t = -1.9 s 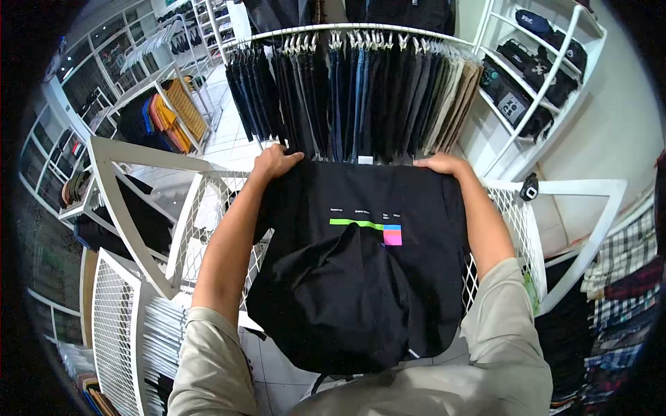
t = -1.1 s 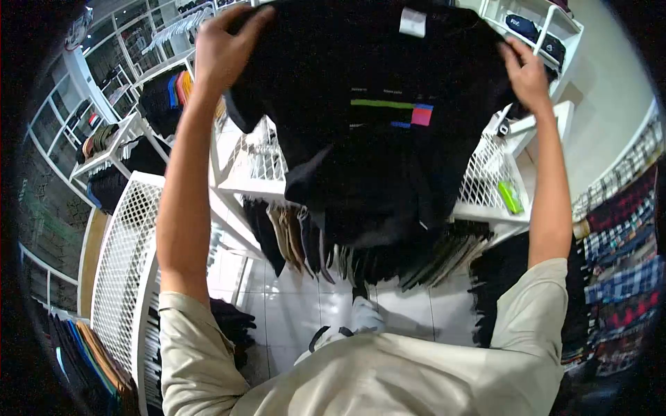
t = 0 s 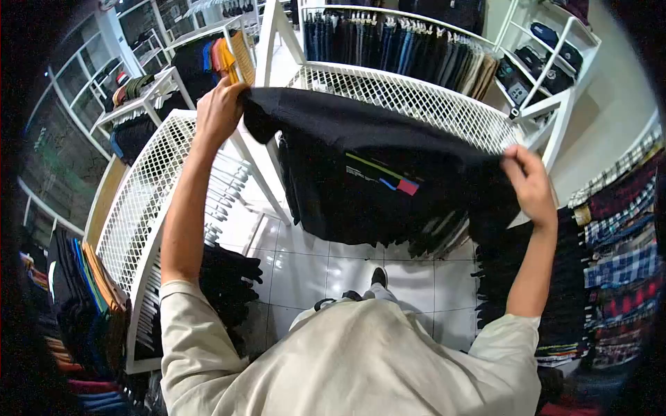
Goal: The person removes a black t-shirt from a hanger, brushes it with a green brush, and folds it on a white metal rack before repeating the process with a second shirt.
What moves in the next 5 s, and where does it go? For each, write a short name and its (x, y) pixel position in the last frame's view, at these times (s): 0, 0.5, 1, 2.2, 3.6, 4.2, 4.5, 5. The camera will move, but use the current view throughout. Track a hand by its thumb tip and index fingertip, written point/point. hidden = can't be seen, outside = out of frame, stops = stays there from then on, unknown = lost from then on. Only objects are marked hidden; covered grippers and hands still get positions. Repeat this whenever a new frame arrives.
black t-shirt with green, blue and pink print: (375, 172) (308, 157) (325, 174) (317, 153) (409, 115) (406, 122) (400, 135) (398, 127)
left hand: (237, 100)/(244, 87) (308, 93)/(339, 75) (289, 141)/(286, 128) (242, 19)/(248, 24) (348, 24)/(342, 28) (305, 55)/(314, 59) (319, 78)/(327, 71) (311, 62)/(313, 62)
right hand: (500, 163)/(501, 169) (364, 131)/(356, 109) (339, 99)/(335, 93) (431, 207)/(434, 201) (490, 81)/(490, 85) (502, 109)/(498, 113) (486, 117)/(485, 114) (488, 105)/(488, 106)

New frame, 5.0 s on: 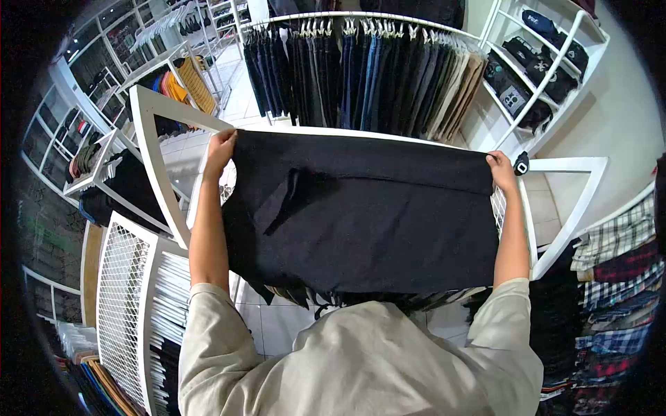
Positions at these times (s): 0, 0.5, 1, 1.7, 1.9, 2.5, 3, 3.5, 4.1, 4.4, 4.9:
black t-shirt with green, blue and pink print: (362, 213) (352, 223) (346, 229) (368, 207) (375, 195) (357, 197) (345, 207) (323, 207) (318, 202) stops
left hand: (236, 133)/(240, 130) (229, 245)/(210, 237) (287, 316)/(282, 307) (209, 195)/(224, 189) (240, 128)/(254, 124) (244, 228)/(227, 212) (225, 216)/(213, 215) (240, 230)/(223, 223) (235, 224)/(232, 224) (233, 228)/(229, 226) (233, 228)/(234, 231)
right hand: (487, 157)/(486, 155) (403, 267)/(406, 256) (397, 289)/(396, 276) (510, 233)/(511, 225) (500, 197)/(504, 186) (461, 233)/(475, 218) (248, 188)/(245, 183) (213, 197)/(220, 194) (232, 201)/(225, 204) (237, 203)/(232, 204) (232, 199)/(227, 199)

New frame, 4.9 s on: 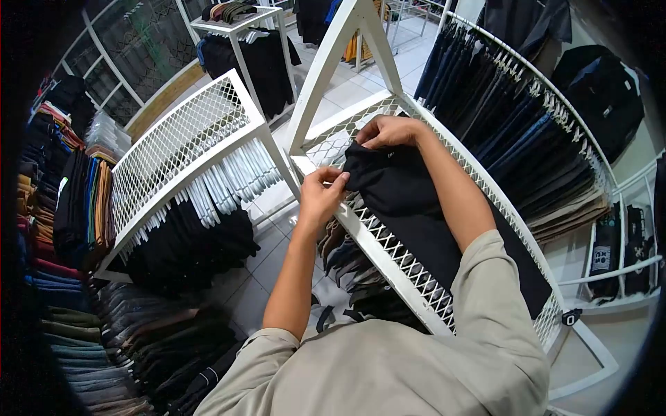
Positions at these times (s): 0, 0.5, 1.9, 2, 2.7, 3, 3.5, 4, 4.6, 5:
black t-shirt with green, blue and pink print: (427, 216) (430, 212) (455, 218) (466, 229) (473, 256) (474, 258) (460, 219) (398, 179) (401, 174) (431, 170)
left hand: (347, 175)/(343, 177) (332, 168)/(336, 159) (348, 173)/(346, 161) (368, 191)/(371, 181) (497, 357)/(506, 347) (506, 354)/(510, 346) (447, 225)/(442, 228) (325, 157)/(319, 160) (338, 159)/(325, 154) (356, 136)/(346, 137)
right hand: (364, 151)/(357, 147) (398, 111)/(405, 105) (390, 216)/(402, 172) (398, 218)/(414, 178) (545, 282)/(550, 271) (543, 287)/(547, 282) (537, 181)/(532, 172) (402, 101)/(408, 102) (411, 111)/(415, 105) (476, 105)/(475, 97)

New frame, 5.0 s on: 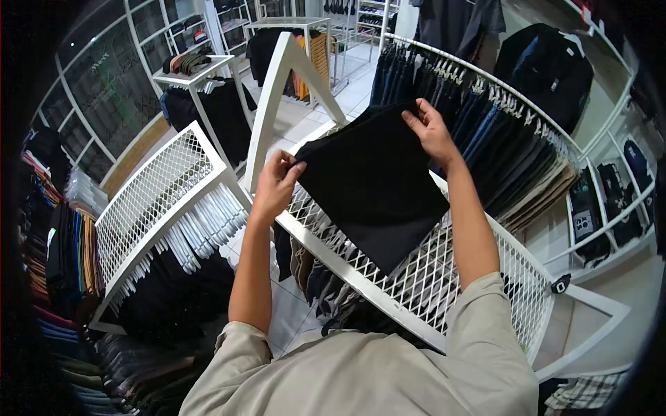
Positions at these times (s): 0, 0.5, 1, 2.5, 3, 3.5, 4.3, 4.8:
black t-shirt with green, blue and pink print: (373, 182) (429, 119) (410, 233) (271, 242) (106, 241) (116, 227) (121, 231) (121, 231)
left hand: (301, 165)/(293, 168) (362, 104)/(355, 84) (373, 287)/(364, 279) (235, 246)/(239, 223) (85, 250)/(88, 232) (107, 252)/(104, 250) (114, 279)/(109, 275) (173, 284)/(172, 278)
right hand: (402, 114)/(402, 108) (505, 103)/(510, 91) (452, 233)/(452, 229) (299, 190)/(297, 178) (109, 198)/(113, 189) (130, 221)/(138, 200) (148, 254)/(140, 238) (184, 279)/(182, 272)

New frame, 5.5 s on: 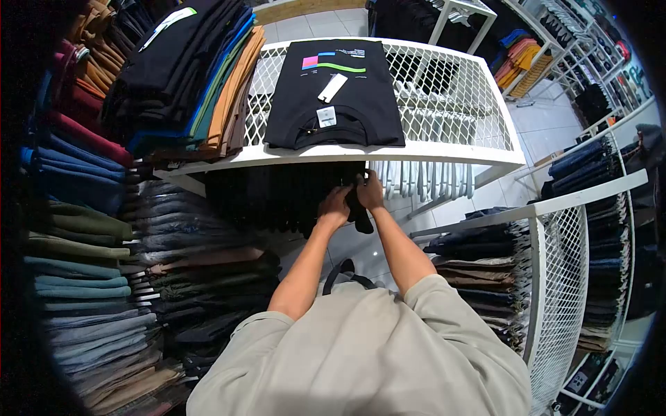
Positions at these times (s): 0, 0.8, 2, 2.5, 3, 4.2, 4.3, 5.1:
black t-shirt with red print: (358, 203) (362, 204) outside outside outside (434, 390) (428, 389) (427, 375)
white hanger with red label: hidden hidden (495, 411) (495, 407) (491, 404) (445, 370) (437, 369) (412, 364)
left hand: (342, 200)/(348, 186) (346, 207)/(354, 191) (488, 411)/(500, 404) (486, 412)/(493, 404) (481, 408)/(490, 403) (433, 376)/(443, 370) (425, 376)/(435, 369) (404, 360)/(427, 363)
right hand: (360, 175)/(365, 172) (367, 208)/(374, 210) outside outside outside outside (442, 401)/(466, 414) (467, 402)/(485, 406)

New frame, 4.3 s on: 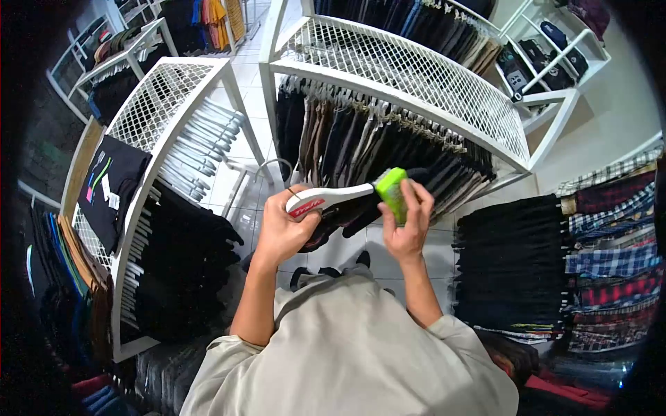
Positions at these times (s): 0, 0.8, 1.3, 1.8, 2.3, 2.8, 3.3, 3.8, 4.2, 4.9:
black t-shirt with red print: (341, 216) (301, 210) (270, 210) (270, 210) (275, 210) (280, 208) (308, 224) (315, 236) (319, 228) (322, 222)
white hanger with red label: (314, 199) (279, 221) (292, 234) (300, 236) (303, 238) (306, 235) (273, 210) (269, 209) (276, 209) (311, 216)
green brush: (392, 192) (404, 173) (395, 171) (387, 170) (365, 178) (368, 184) (382, 182) (415, 171) (412, 166) (401, 174)
left hand: (316, 214)/(317, 201) (276, 228)/(278, 204) (280, 241)/(291, 216) (286, 239)/(302, 224) (287, 240)/(308, 226) (289, 237)/(309, 224) (289, 215)/(285, 213) (282, 214)/(275, 225) (291, 218)/(286, 217) (295, 232)/(311, 203)
right hand: (381, 206)/(405, 181) (396, 178)/(415, 157) (389, 178)/(407, 151) (382, 182)/(394, 150) (363, 191)/(367, 161) (364, 199)/(371, 169) (373, 192)/(398, 170) (399, 176)/(429, 165) (400, 173)/(431, 151) (396, 185)/(417, 153)

